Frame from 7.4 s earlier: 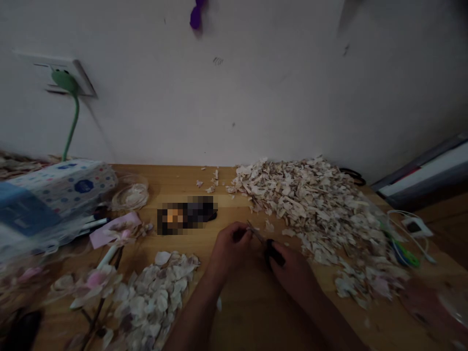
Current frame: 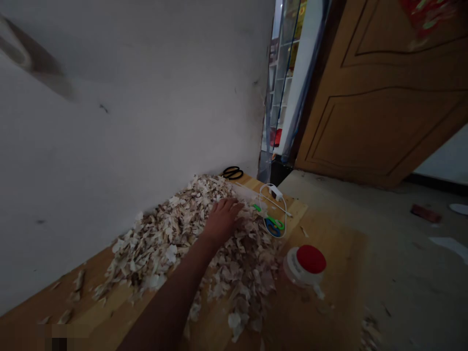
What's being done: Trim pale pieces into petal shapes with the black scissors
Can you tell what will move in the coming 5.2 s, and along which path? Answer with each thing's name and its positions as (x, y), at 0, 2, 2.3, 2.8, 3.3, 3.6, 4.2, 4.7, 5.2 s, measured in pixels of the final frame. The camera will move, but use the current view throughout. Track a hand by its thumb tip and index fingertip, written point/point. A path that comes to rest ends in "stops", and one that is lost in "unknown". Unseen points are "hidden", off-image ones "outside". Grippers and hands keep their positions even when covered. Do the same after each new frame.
left hand: (239, 218)/(243, 207) outside outside outside outside outside outside outside outside

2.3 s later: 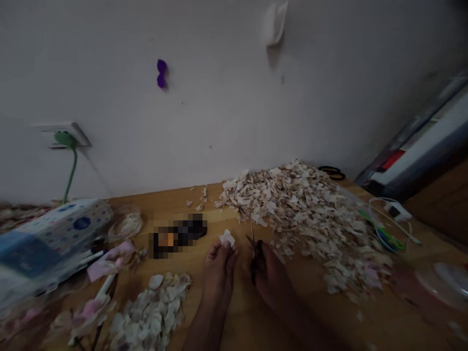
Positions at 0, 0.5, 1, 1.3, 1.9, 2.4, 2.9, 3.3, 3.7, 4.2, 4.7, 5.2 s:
black-handled scissors: (255, 253) (249, 263) (248, 264) (250, 264) stops
left hand: (229, 243)/(222, 242) (229, 242)/(228, 241) (232, 243)/(233, 241) (231, 243)/(232, 244) (232, 243)/(233, 243) (233, 244)/(232, 247) (232, 244)/(234, 243) (231, 243)/(233, 244) (233, 245)/(234, 243) (234, 246)/(235, 250) stops
right hand: (250, 258)/(250, 253) (245, 274)/(249, 274) (245, 273)/(248, 278) (245, 270)/(249, 277) (247, 272)/(249, 274) (247, 273)/(249, 275) (247, 272)/(249, 275) (247, 273)/(248, 270) (247, 273)/(250, 275) stops

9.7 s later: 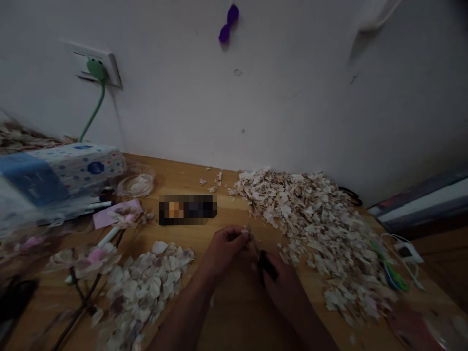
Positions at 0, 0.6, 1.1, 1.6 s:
right hand: (255, 264)/(255, 265) (255, 264)/(255, 265) (257, 266)/(254, 260) (266, 262)/(263, 266)

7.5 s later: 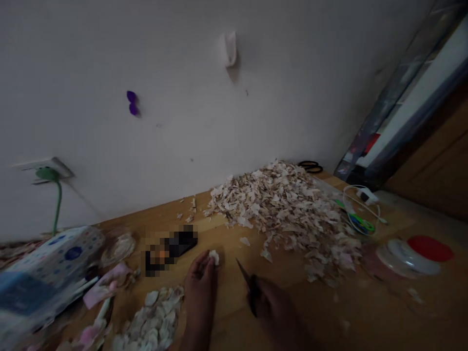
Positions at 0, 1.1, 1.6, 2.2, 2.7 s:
black-handled scissors: (250, 284) (252, 268) (253, 264) (253, 266) (255, 268)
small pale petal piece: (214, 256) (216, 259) (223, 260) (224, 262) (225, 266)
left hand: (214, 259)/(208, 253) (213, 260)/(212, 256) (221, 262)/(222, 257) (221, 262)/(219, 259) (223, 264)/(221, 261)
right hand: (245, 289)/(240, 285) (257, 277)/(253, 261) (260, 276)/(255, 260) (261, 276)/(256, 263) (264, 277)/(255, 267)

